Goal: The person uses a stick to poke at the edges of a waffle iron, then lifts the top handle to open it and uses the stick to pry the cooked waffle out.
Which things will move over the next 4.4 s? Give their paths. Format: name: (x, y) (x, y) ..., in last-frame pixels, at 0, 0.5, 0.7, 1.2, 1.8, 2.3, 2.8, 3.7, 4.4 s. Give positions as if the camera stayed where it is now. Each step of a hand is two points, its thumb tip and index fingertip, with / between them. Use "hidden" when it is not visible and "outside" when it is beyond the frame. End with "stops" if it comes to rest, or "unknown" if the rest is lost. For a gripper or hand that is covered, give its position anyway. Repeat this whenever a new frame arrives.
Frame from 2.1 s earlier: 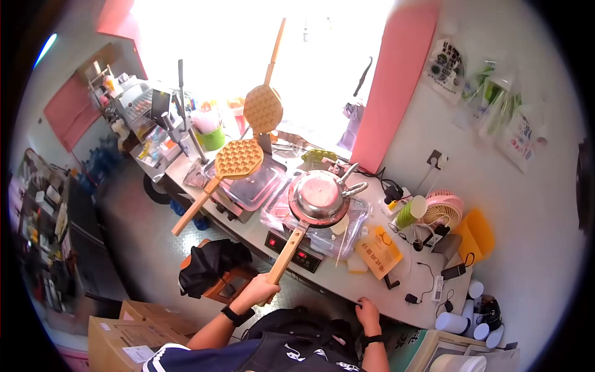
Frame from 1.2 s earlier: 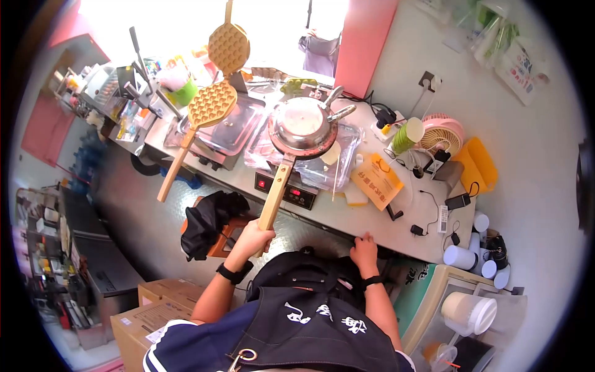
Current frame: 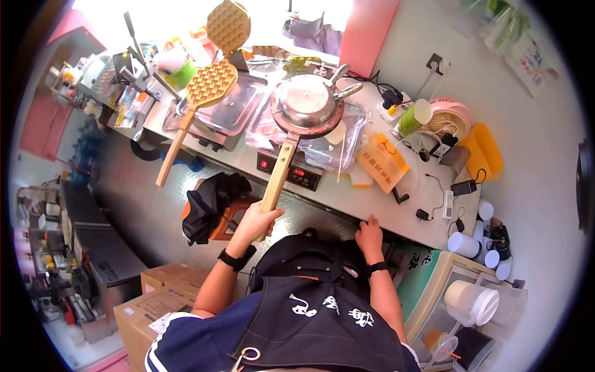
thin wooden stick: (341, 158) (341, 158) (341, 158) (341, 158) (343, 162) (351, 168) (346, 167) (370, 133) (284, 186)
right hand: (359, 230)/(362, 223) (359, 230)/(362, 223) (360, 228)/(363, 223) (339, 162)/(346, 172) (336, 172)/(340, 171) (355, 188)/(352, 181) (348, 180)/(340, 174) (351, 146)/(349, 143) (267, 190)/(258, 188)

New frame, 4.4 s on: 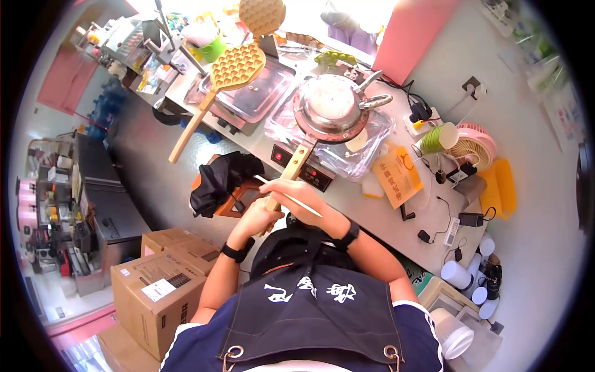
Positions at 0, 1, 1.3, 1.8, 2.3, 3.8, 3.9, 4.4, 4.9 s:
thin wooden stick: (289, 197) (285, 186) (285, 187) (284, 188) (285, 189) (355, 177) (348, 175) (344, 176) (372, 155)
left hand: (283, 213)/(279, 212) outside outside outside outside (272, 218)/(266, 195) stops
right hand: (273, 192)/(265, 188) (266, 184)/(259, 186) (267, 185)/(258, 187) (267, 185)/(259, 186) (266, 185)/(258, 186) (347, 165)/(352, 166) (340, 164)/(345, 165) (336, 164)/(340, 165) (363, 141)/(367, 145)

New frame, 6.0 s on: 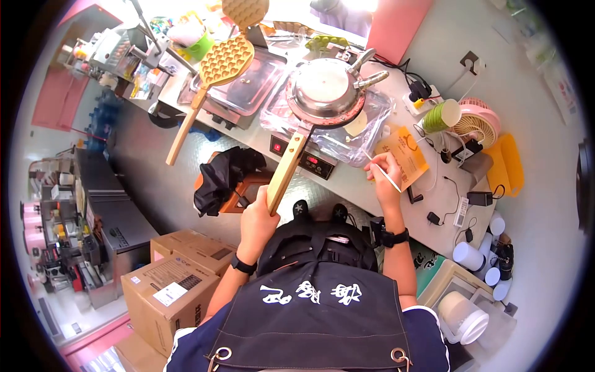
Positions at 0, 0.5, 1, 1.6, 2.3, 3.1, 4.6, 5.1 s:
thin wooden stick: (381, 170) (376, 170) (373, 170) (369, 171) (369, 172) (367, 171) (365, 175) (364, 175)
right hand: (372, 162)/(373, 160) (367, 162)/(368, 160) (364, 162)/(365, 160) (361, 163)/(362, 159) (362, 165)/(362, 162) (360, 165)/(361, 163) (360, 168)/(359, 166) (359, 169)/(358, 167)

